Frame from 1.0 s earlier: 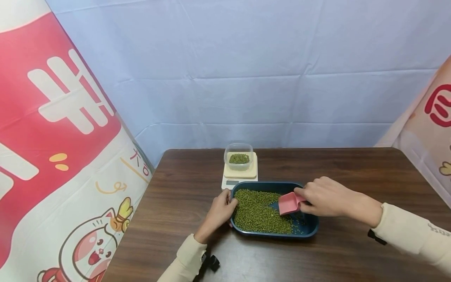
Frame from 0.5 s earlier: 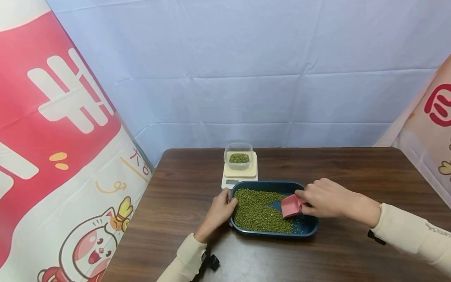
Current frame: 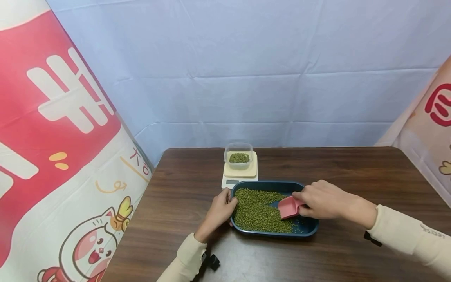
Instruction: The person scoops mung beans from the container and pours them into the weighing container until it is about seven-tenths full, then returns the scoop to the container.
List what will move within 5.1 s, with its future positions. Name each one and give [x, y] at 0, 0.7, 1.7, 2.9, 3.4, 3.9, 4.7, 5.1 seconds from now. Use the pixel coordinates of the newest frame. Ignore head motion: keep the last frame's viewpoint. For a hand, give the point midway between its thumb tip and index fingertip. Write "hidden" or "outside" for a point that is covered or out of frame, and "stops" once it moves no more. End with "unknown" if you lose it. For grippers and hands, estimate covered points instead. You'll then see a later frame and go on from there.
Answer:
pink plastic scoop: [288, 207] [281, 207] [273, 208] [261, 208] [257, 207] [254, 208] stops
right hand: [305, 206] [296, 206] [287, 207] [274, 207] [269, 207] stops

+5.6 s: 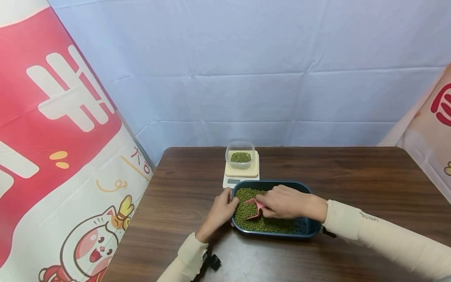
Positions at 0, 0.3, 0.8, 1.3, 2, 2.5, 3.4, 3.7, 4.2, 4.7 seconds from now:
pink plastic scoop: [254, 208] [254, 207] [256, 205] [257, 202] [260, 198] [260, 193] [259, 182] [260, 178] [260, 170] [261, 163]
right hand: [270, 208] [271, 207] [276, 205] [279, 203] [283, 200] [284, 196] [282, 185] [283, 181] [282, 174] [282, 167]

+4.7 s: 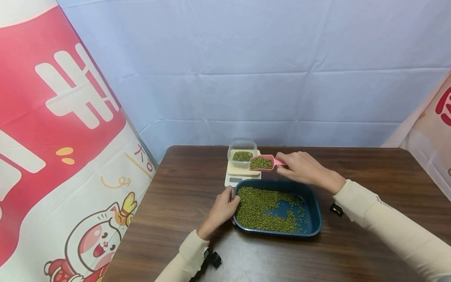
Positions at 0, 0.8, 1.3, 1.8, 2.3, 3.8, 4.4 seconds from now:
pink plastic scoop: [264, 162] [262, 153] [261, 150] [260, 149] stops
right hand: [284, 166] [281, 158] [281, 154] [279, 152] [279, 152] [276, 149] [275, 148]

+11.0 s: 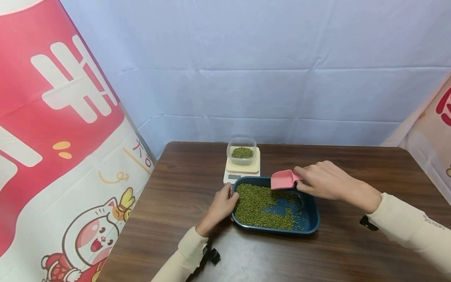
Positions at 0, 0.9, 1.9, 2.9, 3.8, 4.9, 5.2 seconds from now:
pink plastic scoop: [283, 179] [295, 187] [294, 189] [283, 189] [275, 188] [268, 187] [266, 187]
right hand: [305, 182] [312, 187] [311, 190] [300, 191] [291, 189] [283, 187] [280, 187]

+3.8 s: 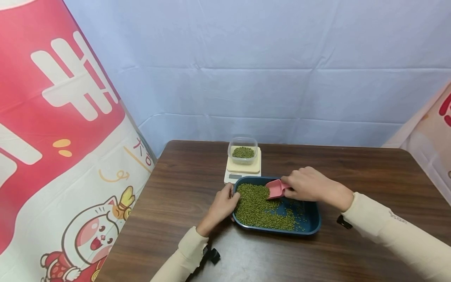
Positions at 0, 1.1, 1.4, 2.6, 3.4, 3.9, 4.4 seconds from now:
pink plastic scoop: [276, 189] [269, 187] [267, 188] [260, 187] [256, 187] stops
right hand: [292, 190] [284, 188] [281, 188] [275, 188] [269, 189] stops

